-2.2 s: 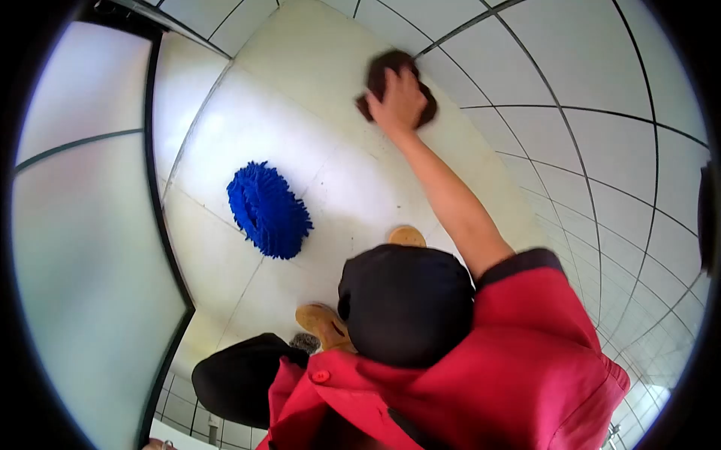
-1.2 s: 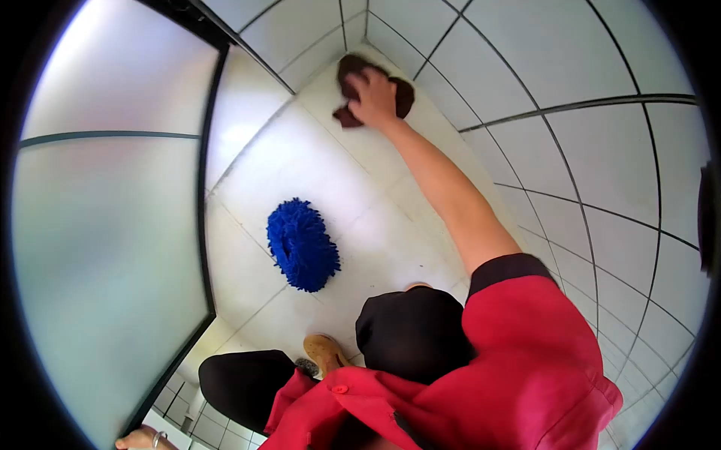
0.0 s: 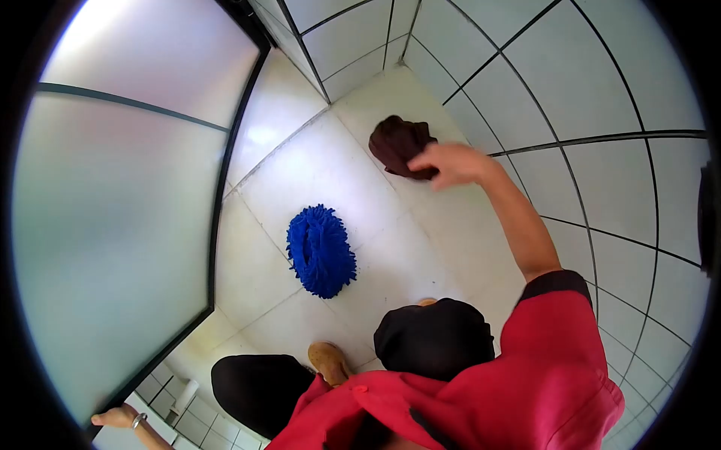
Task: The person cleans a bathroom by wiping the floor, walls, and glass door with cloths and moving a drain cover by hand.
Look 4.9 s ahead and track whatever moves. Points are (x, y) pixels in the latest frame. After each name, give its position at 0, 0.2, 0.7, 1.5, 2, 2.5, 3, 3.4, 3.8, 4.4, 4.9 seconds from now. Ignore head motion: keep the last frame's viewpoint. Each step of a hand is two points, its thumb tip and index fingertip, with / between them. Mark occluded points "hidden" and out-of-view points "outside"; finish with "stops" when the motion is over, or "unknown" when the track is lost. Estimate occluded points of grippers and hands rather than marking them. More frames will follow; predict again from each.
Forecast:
dark brown cloth: (402, 146) (410, 164) (398, 120) (406, 129) (400, 142) (380, 156) (379, 180) (361, 149) (304, 259) (313, 171) (292, 273)
blue fluffy mop pad: (321, 251) (321, 251) (321, 251) (321, 251) (321, 251) (321, 251) (321, 251) (315, 287) (221, 391) (203, 371) (212, 372)
black-framed frosted glass door: (124, 202) (129, 201) (122, 206) (121, 206) (120, 205) (120, 218) (123, 250) (123, 250) (123, 250) (121, 274) (119, 272)
right hand: (433, 172)/(416, 157) (431, 159)/(437, 152) (389, 82)/(396, 62) (388, 81)/(397, 65) (372, 100)/(373, 88) (320, 151)/(319, 143) (356, 187)/(361, 156) (341, 145)/(335, 122) (291, 253)/(276, 248) (297, 171)/(285, 151) (280, 274)/(265, 270)

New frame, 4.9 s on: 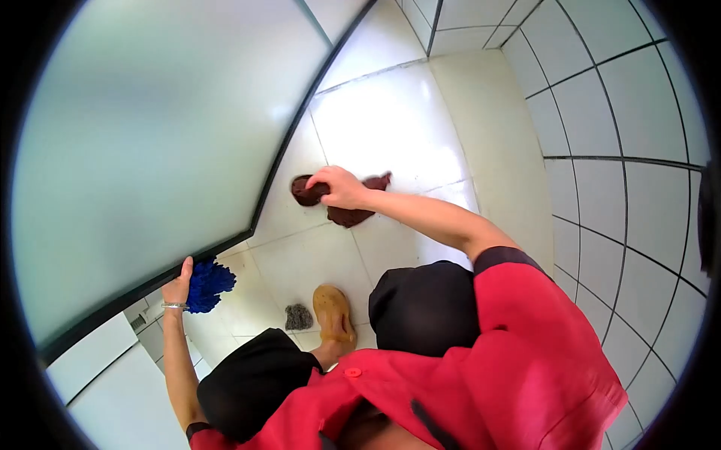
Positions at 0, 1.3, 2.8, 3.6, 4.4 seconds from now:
dark brown cloth: (342, 199) (426, 188) (478, 298) (481, 352) (483, 330)
blue fluffy mop pad: (207, 285) (242, 305) (335, 362) (486, 347) (489, 331)
black-framed frosted glass door: (155, 135) (185, 180) (342, 282) (540, 233) (543, 187)
left hand: (190, 261)/(179, 258) (237, 308)/(228, 295) (370, 367)/(354, 355) (548, 352)/(537, 336) (547, 342)/(529, 333)
right hand: (329, 196)/(315, 187) (418, 186)/(415, 167) (464, 299)/(460, 288) (479, 351)/(480, 346) (471, 324)/(471, 318)

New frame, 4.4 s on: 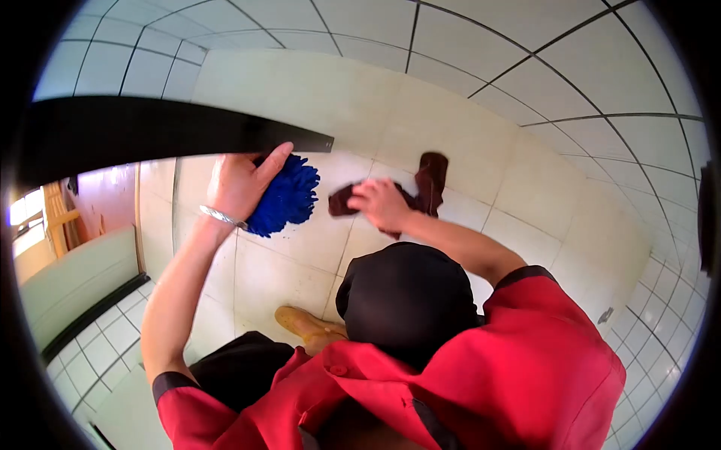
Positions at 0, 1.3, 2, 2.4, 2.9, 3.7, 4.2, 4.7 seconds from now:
dark brown cloth: (397, 199) (380, 206) stops
blue fluffy mop pad: (281, 195) (212, 188) (170, 137) (227, 148) (277, 163) (168, 111) (197, 113) (119, 121)
black-framed frosted glass door: (146, 129) (191, 79) (210, 53) (211, 55) (182, 75) (167, 34) (176, 32) (186, 78)
left hand: (281, 149)/(264, 164) (170, 193)/(170, 188) (151, 128)/(146, 125) (229, 144)/(227, 139) (295, 171)/(290, 165) (147, 123)/(128, 131) (167, 119)/(157, 120) (103, 134)/(88, 130)
right hand: (367, 204)/(354, 199) (303, 167)/(302, 99) (328, 162)/(352, 116) (326, 148)/(351, 107) (302, 150)/(307, 115) (312, 151)/(318, 114) (322, 147)/(329, 117) (307, 145)/(318, 122)

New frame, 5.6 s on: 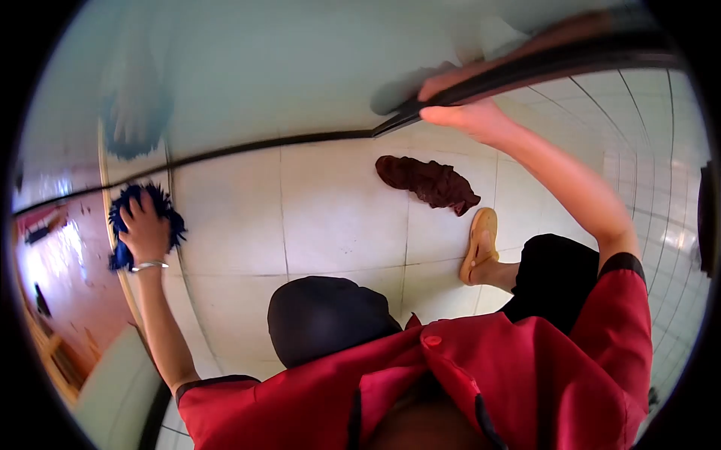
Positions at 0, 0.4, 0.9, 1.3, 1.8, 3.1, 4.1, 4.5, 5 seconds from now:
dark brown cloth: (429, 183) (435, 183) (455, 151) (405, 231) (488, 147) (519, 232) (511, 294) (455, 309) (461, 290)
black-framed frosted glass door: (248, 67) (316, 70) (316, 70) (316, 70) (316, 70) hidden hidden hidden hidden
left hand: (165, 213)/(155, 185) (393, 182)/(409, 168) (441, 129)/(445, 121) (374, 217)/(391, 198) (473, 155)/(487, 147) (514, 232)/(522, 230) (510, 291)/(517, 287) (470, 295)/(478, 301) (453, 280)/(466, 282)
right hand: (426, 113)/(427, 104) (460, 189)/(459, 152) (486, 171)/(485, 158) (436, 248)/(442, 234) (511, 161)/(509, 151) (538, 243)/(539, 234) (522, 306)/(525, 301) (454, 333)/(463, 330) (481, 304)/(484, 300)

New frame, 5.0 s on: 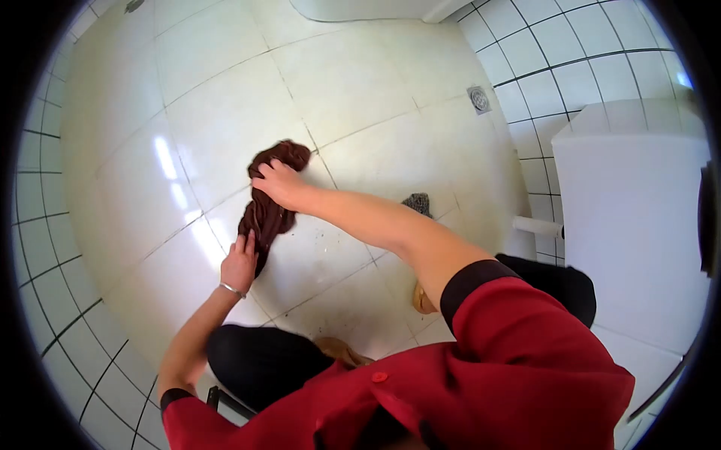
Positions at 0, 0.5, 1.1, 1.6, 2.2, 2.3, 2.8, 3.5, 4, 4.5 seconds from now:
dark brown cloth: (270, 205) (373, 108) (358, 166) (387, 58) (401, 42) (384, 43) (403, 37) (418, 45) (425, 45) (427, 46)
left hand: (257, 255)/(251, 230) (341, 132)/(344, 113) (263, 143)/(254, 121) (266, 145)/(252, 123) (267, 147)/(252, 125) (267, 147)/(252, 125) (266, 146)/(253, 124) (264, 146)/(251, 125) (264, 150)/(249, 129) (313, 65)/(324, 49)
right hand: (267, 187)/(261, 184) (390, 99)/(382, 89) (353, 153)/(355, 131) (394, 46)/(398, 36) (402, 29)/(406, 21) (379, 31)/(377, 22) (411, 31)/(414, 22) (427, 41)/(435, 34) (430, 45)/(438, 42) (427, 50)/(436, 46)

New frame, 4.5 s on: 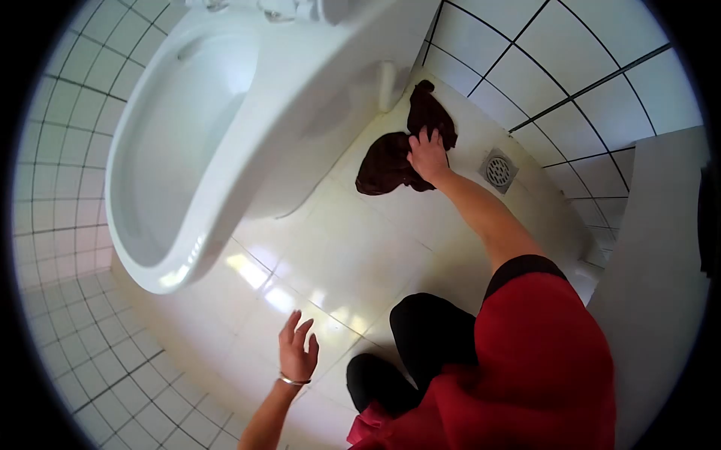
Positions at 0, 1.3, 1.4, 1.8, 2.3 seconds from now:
dark brown cloth: (406, 146) (468, 124) (461, 123) (433, 129) (433, 108)
left hand: (309, 340)/(306, 322) (250, 211)/(212, 147) (248, 211)/(211, 148) (249, 206)/(212, 143) (240, 200)/(207, 142)
right hand: (409, 153)/(416, 138) (450, 108)/(450, 96) (449, 98)/(450, 87) (419, 127)/(416, 112) (441, 97)/(442, 87)

